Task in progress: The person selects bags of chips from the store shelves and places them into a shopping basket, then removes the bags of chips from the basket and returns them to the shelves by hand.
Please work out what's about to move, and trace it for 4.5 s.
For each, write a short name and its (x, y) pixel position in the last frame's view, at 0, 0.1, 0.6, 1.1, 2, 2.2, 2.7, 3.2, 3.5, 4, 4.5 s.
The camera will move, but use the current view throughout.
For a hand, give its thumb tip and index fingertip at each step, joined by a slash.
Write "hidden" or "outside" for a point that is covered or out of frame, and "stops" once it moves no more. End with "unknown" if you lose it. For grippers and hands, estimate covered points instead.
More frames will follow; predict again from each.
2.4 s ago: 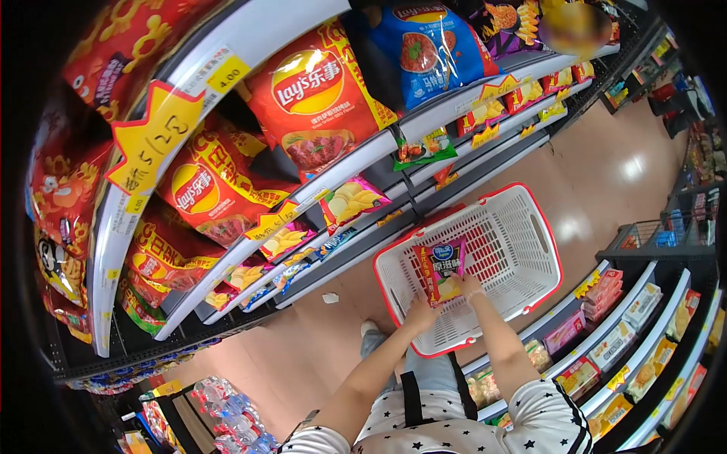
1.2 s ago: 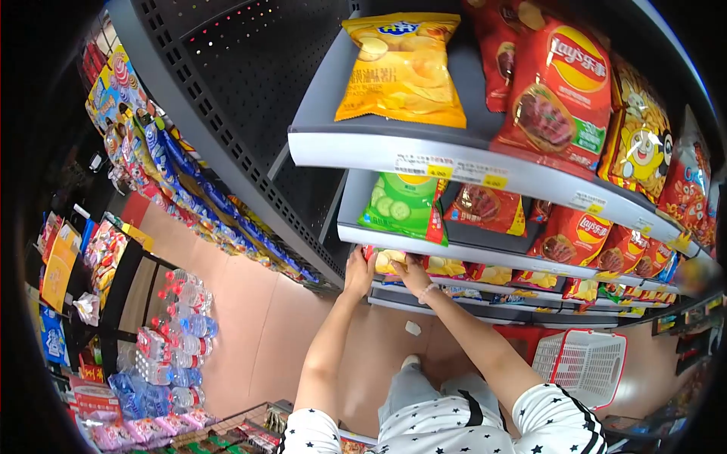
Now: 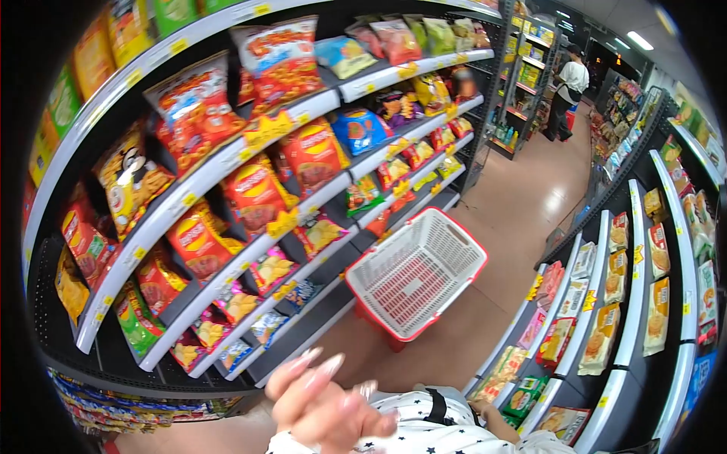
white shopping basket with red rim: (417, 274) (417, 274) (417, 274) (417, 274) (417, 274) (417, 274) (417, 274) (417, 274) (417, 274) (416, 260) (416, 254)
green potato snack bag: (363, 195) (363, 195) (363, 195) (363, 195) (363, 195) (363, 195) (375, 198) (407, 272) (395, 291) (396, 283) (396, 283)
left hand: (396, 417)/(368, 439) (492, 417)/(487, 453) (558, 264)/(580, 239) (445, 271)/(439, 259) (390, 213)/(373, 210) (378, 213)/(358, 208) (376, 198)/(358, 205) (424, 283)/(409, 292) (404, 303)/(396, 311) (387, 309)/(372, 322) (388, 291)/(372, 303)
right hand: (469, 402)/(470, 402) (477, 398)/(478, 397) (496, 372)/(495, 378) (527, 310)/(527, 315) (493, 224)/(495, 226) (448, 196)/(447, 201) (384, 202)/(387, 199) (436, 275)/(434, 269) (418, 292)/(416, 289) (449, 218)/(446, 202) (452, 215)/(450, 204)

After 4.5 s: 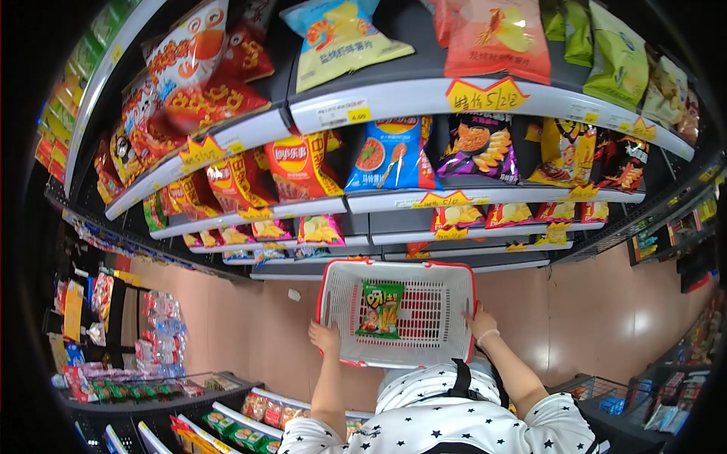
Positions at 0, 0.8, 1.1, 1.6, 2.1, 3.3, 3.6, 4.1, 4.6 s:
pink chip bag: (458, 216) (446, 222) (435, 239) (423, 315) (424, 317) (428, 308) stops
pink chip bag: (509, 213) (509, 213) (509, 213) (509, 213) (509, 213) (492, 237) (405, 295) (372, 308) (370, 309)
left hand: (336, 322)/(314, 319) (442, 228)/(430, 217) (416, 263)/(413, 259) (410, 325)/(407, 324) (395, 326)/(394, 329) (496, 267)/(477, 250) (417, 332)/(398, 319) (374, 333)/(359, 324) (374, 343)/(353, 327)
right hand: (467, 313)/(482, 297) (449, 222)/(471, 204) (443, 278)/(460, 246) (425, 333)/(436, 323) (438, 324)/(439, 319) (509, 266)/(520, 247) (437, 329)/(441, 303) (388, 337)/(393, 318) (417, 324)/(419, 314)

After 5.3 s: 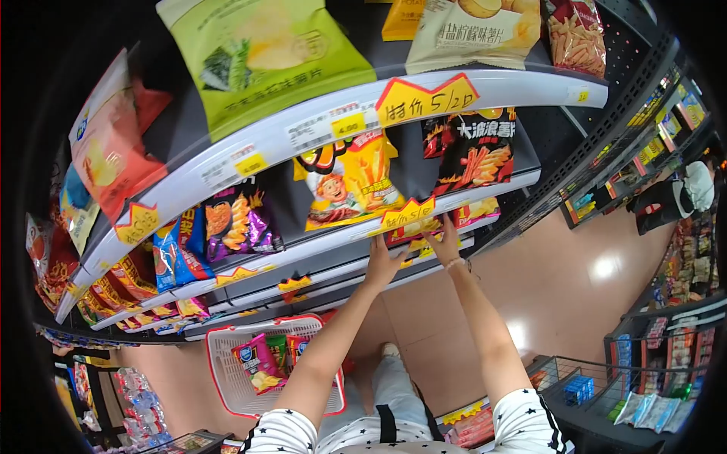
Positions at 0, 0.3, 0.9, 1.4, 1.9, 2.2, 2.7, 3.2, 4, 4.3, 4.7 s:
pink chip bag: (412, 230) (411, 236) (356, 348) (314, 355) (305, 359) stops
pink chip bag: (476, 211) (476, 211) (476, 211) (476, 211) (476, 211) (476, 211) (477, 212) (465, 224) (267, 373) (251, 376) (229, 396)
left hand: (405, 253)/(379, 226) (413, 247)/(385, 222) (340, 384)/(323, 362) (297, 377)/(290, 370) (279, 377)/(261, 365) (310, 366)/(295, 353) (445, 281)/(435, 259) (439, 265)/(415, 237) (279, 400)/(258, 387) (261, 400)/(242, 388) (214, 444)/(218, 438)
right hand: (424, 235)/(445, 212) (415, 244)/(436, 220) (358, 385)/(369, 360) (303, 381)/(316, 367) (308, 380)/(316, 363) (414, 310)/(423, 297) (484, 218)/(503, 198) (468, 251)/(477, 247) (301, 398)/(302, 390) (279, 396)/(285, 386) (407, 382)/(411, 376)

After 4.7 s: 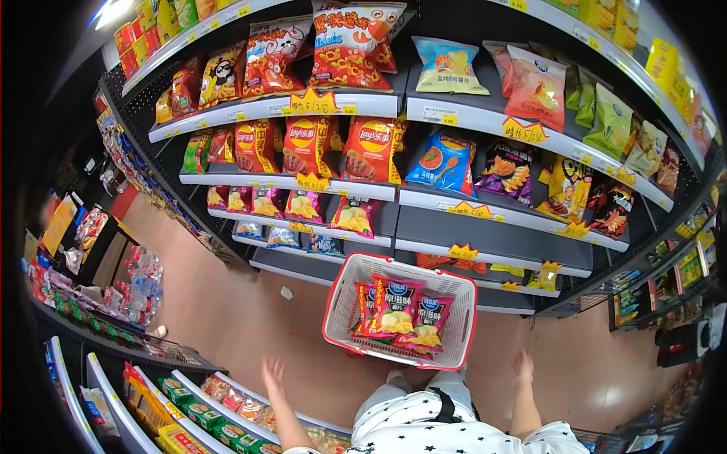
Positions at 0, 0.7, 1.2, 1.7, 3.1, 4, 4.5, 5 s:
pink chip bag: (394, 305) (394, 305) (394, 305) (394, 305) (487, 305) (580, 266) stops
left hand: (270, 363)/(272, 360) (370, 266)/(370, 250) (423, 297)/(429, 280) (404, 311)/(404, 294) (484, 325)/(467, 306) (527, 297)/(521, 285) (420, 314)/(405, 309) (422, 330)/(407, 331)
right hand: (519, 356)/(516, 357) (452, 319)/(453, 304) (400, 332)/(399, 321) (371, 340)/(370, 338) (497, 329)/(497, 320) (590, 265)/(595, 265) (490, 324)/(483, 320) (423, 332)/(434, 329)

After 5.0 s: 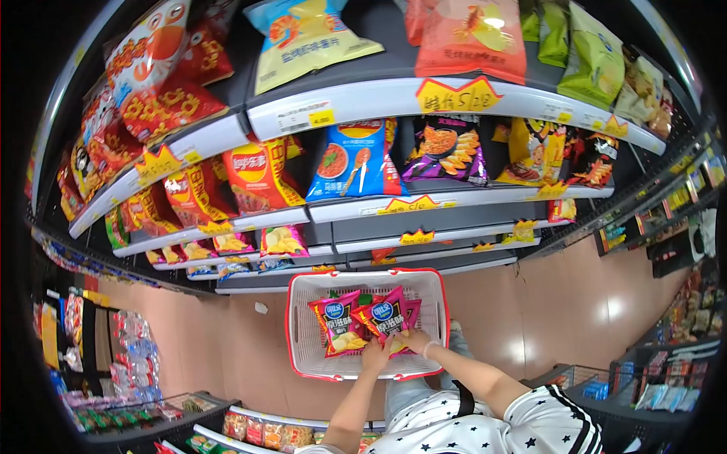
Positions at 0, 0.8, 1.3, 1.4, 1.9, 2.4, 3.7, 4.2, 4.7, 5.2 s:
pink chip bag: hidden hidden hidden hidden (401, 318) (395, 326) (404, 323) (475, 226) (469, 220) (463, 214)
pink chip bag: (385, 319) (526, 217) (520, 217) (521, 220) (523, 210) stops
left hand: (392, 340)/(378, 341) (524, 229)/(511, 217) (519, 209)/(510, 206) (516, 215)/(507, 208) (402, 328)/(376, 327) (394, 334)/(378, 337) (400, 337)/(384, 334) (469, 236)/(454, 230) (466, 208)/(459, 204) (339, 313)/(321, 307)
right hand: (394, 339)/(407, 328) (538, 228)/(547, 216) (528, 213)/(534, 205) (535, 214)/(543, 205) (429, 316)/(426, 313) (399, 334)/(400, 339) (399, 351)/(407, 349) (481, 239)/(488, 231) (482, 213)/(484, 210) (414, 290)/(418, 278)

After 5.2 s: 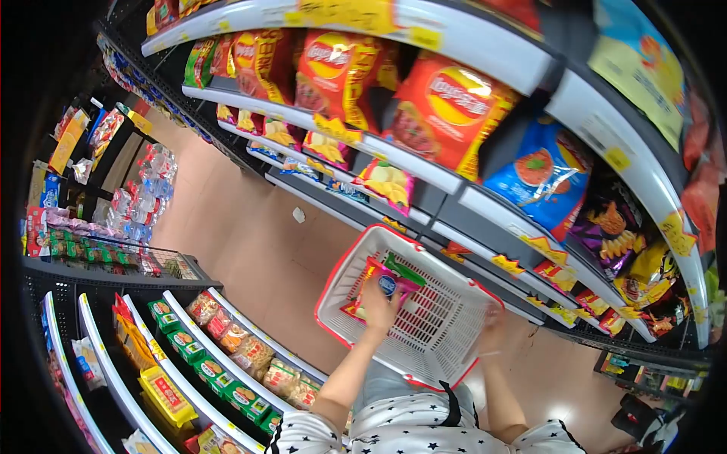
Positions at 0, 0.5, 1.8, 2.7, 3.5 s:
green potato snack bag: (403, 271) (403, 271) (389, 289) (426, 292) (474, 210)
pink chip bag: (382, 292) (386, 294) (527, 250) stops
left hand: (402, 291)/(389, 275) (379, 301)/(366, 290) (416, 291)/(406, 279) (401, 317)/(386, 300) (338, 358)/(336, 358)
right hand: (480, 313)/(488, 303) (381, 318)/(403, 301) (509, 305)/(525, 295) (411, 317)/(419, 313) (476, 234)/(497, 223)

